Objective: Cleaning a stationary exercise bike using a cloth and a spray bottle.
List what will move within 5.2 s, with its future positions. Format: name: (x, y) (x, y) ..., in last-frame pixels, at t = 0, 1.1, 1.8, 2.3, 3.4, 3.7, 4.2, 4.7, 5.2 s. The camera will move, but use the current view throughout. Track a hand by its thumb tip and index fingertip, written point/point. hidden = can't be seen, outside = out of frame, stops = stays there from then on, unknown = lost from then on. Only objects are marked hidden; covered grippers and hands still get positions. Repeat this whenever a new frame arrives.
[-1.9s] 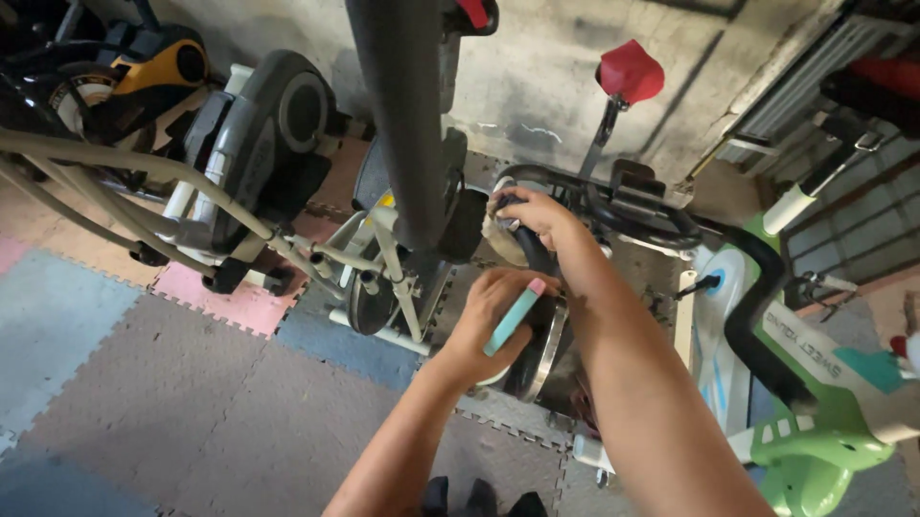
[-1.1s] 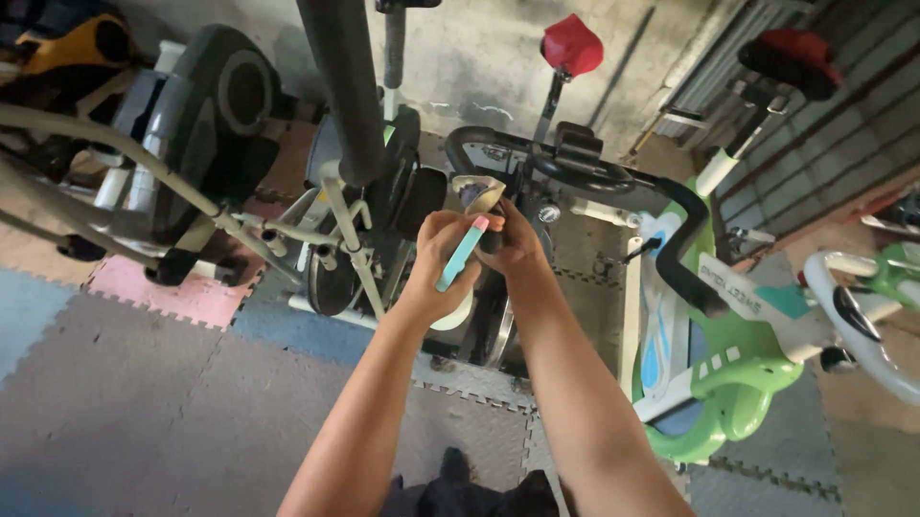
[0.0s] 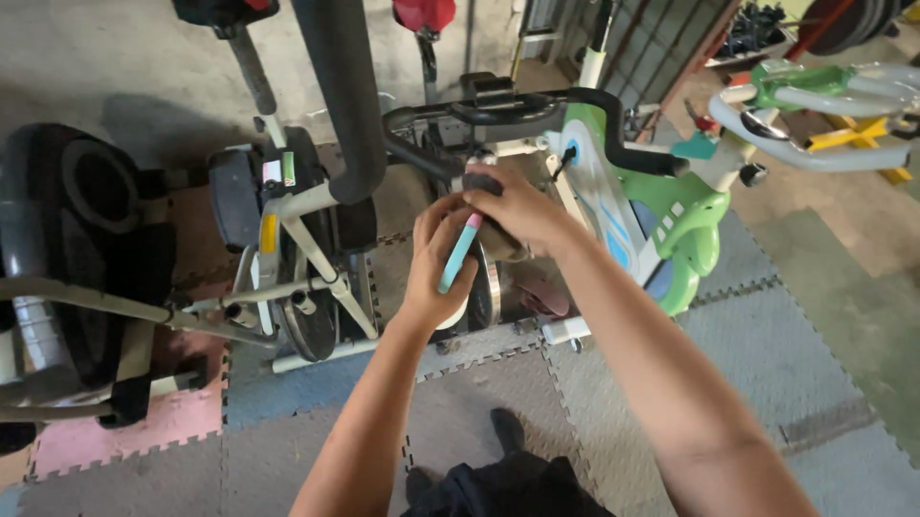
white spray bottle with blue and pink head: (454, 270) (474, 315) (466, 304) (475, 293) (464, 291) (463, 294) (470, 298) stops
gray-blue and beige cleaning cloth: (492, 215) (492, 268) (488, 272) (463, 179) (473, 225) (455, 204) (488, 265) (497, 277) (487, 274)
left hand: (465, 260)/(477, 210) (490, 311)/(478, 280) (475, 293)/(469, 274) (483, 288)/(479, 268) (472, 288)/(472, 266) (470, 290)/(472, 271) (475, 296)/(478, 274) stops
right hand: (469, 195)/(471, 169) (497, 271)/(488, 271) (491, 272)/(484, 268) (463, 197)/(453, 176) (488, 224)/(484, 224) (464, 219)/(456, 203) (478, 286)/(480, 269) (502, 278)/(499, 268) (492, 278)/(490, 268)

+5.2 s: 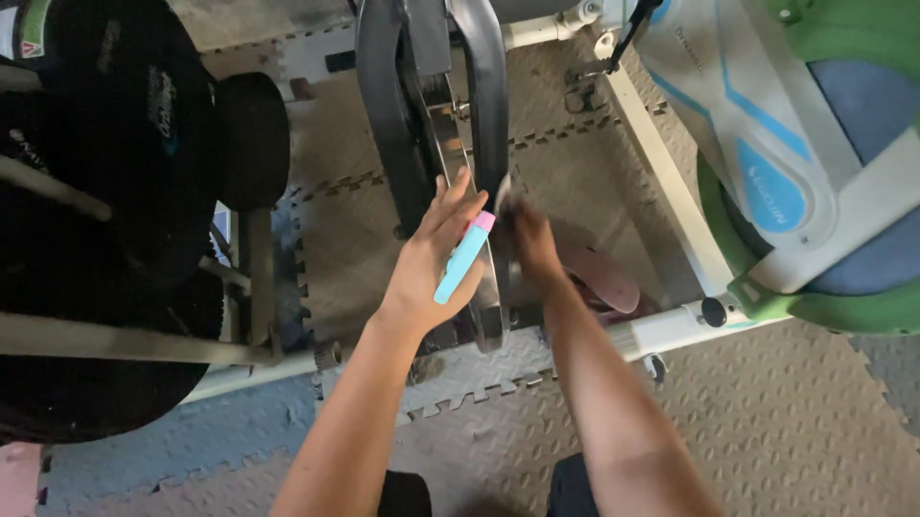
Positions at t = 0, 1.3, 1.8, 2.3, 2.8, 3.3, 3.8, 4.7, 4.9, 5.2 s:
white spray bottle with blue and pink head: (457, 267) (461, 270) (468, 277) (465, 282) (470, 280) (469, 290) (474, 286) (371, 368) (372, 367) (372, 377)
gray-blue and beige cleaning cloth: (507, 213) (515, 274) (535, 31) (514, 194) (529, 316) (576, 295) (528, 341) (489, 344) (441, 355) (430, 343)
left hand: (473, 258)/(481, 201) (476, 248)/(484, 203) (487, 266)/(493, 212) (487, 266)/(490, 225) (489, 261)/(491, 228) (487, 258)/(486, 234) (491, 263)/(490, 231) (385, 364)/(378, 333) (382, 365)/(377, 334) (383, 373)/(374, 343)
right hand: (518, 220)/(514, 202) (518, 255)/(513, 251) (568, 101)/(575, 3) (487, 268)/(473, 224) (510, 344)/(494, 336) (558, 314)/(572, 288) (489, 338)/(513, 315) (488, 352)/(489, 342) (451, 357)/(444, 351) (408, 375)/(393, 352)

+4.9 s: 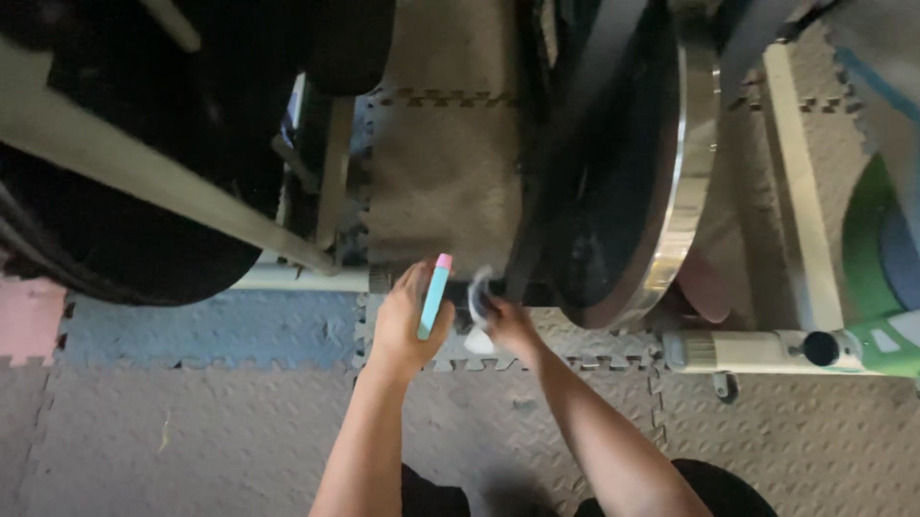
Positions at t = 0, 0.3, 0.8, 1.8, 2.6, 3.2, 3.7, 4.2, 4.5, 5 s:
white spray bottle with blue and pink head: (431, 304) (431, 315) (459, 302) (467, 270) (452, 270) (451, 272) (467, 267) (462, 264) (512, 302) (523, 294)
gray-blue and beige cleaning cloth: (480, 307) (473, 292) (490, 292) outside (489, 277) (525, 133) (505, 225) (642, 141) (579, 133) (598, 99)
left hand: (442, 305)/(443, 270) (444, 313)/(439, 279) (476, 309)/(471, 270) (474, 266)/(476, 237) (464, 269)/(455, 233) (465, 269)/(456, 227) (478, 267)/(472, 224) (478, 259)/(465, 221) (528, 292)/(530, 251) (536, 288)/(543, 247)
right hand: (491, 312)/(484, 304) (443, 319)/(434, 293) (476, 323)/(478, 319) (550, 49)/outside (495, 253)/(492, 243) (491, 189)/(504, 157) (474, 265)/(469, 237) (683, 214)/(670, 172) (573, 153)/(577, 105) (593, 142)/(592, 89)

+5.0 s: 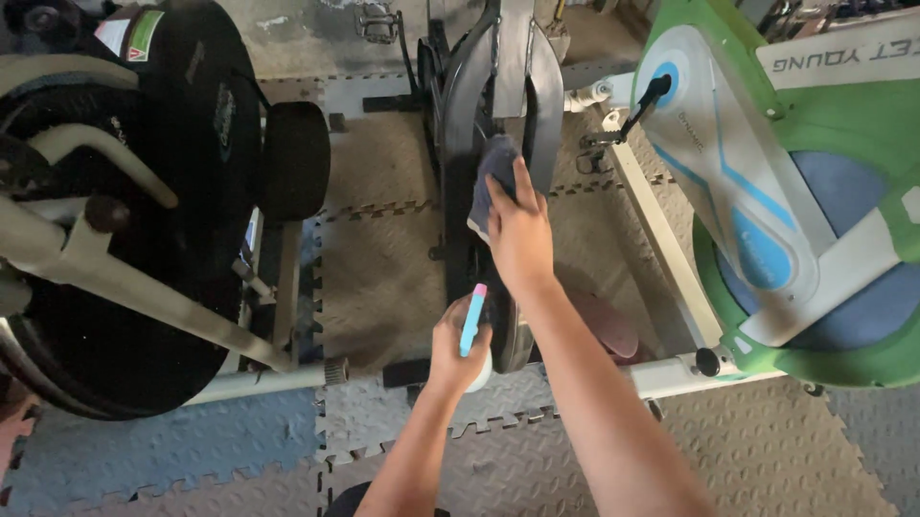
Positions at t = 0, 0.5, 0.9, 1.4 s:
gray-blue and beige cleaning cloth: (493, 184) (513, 313) (497, 227) (493, 169)
left hand: (480, 326)/(480, 294) (462, 328)/(460, 293) (477, 334)/(473, 299) (473, 331)/(476, 298)
right hand: (497, 212)/(488, 178) (510, 348)/(505, 318) (503, 234)/(492, 209) (495, 193)/(482, 159)

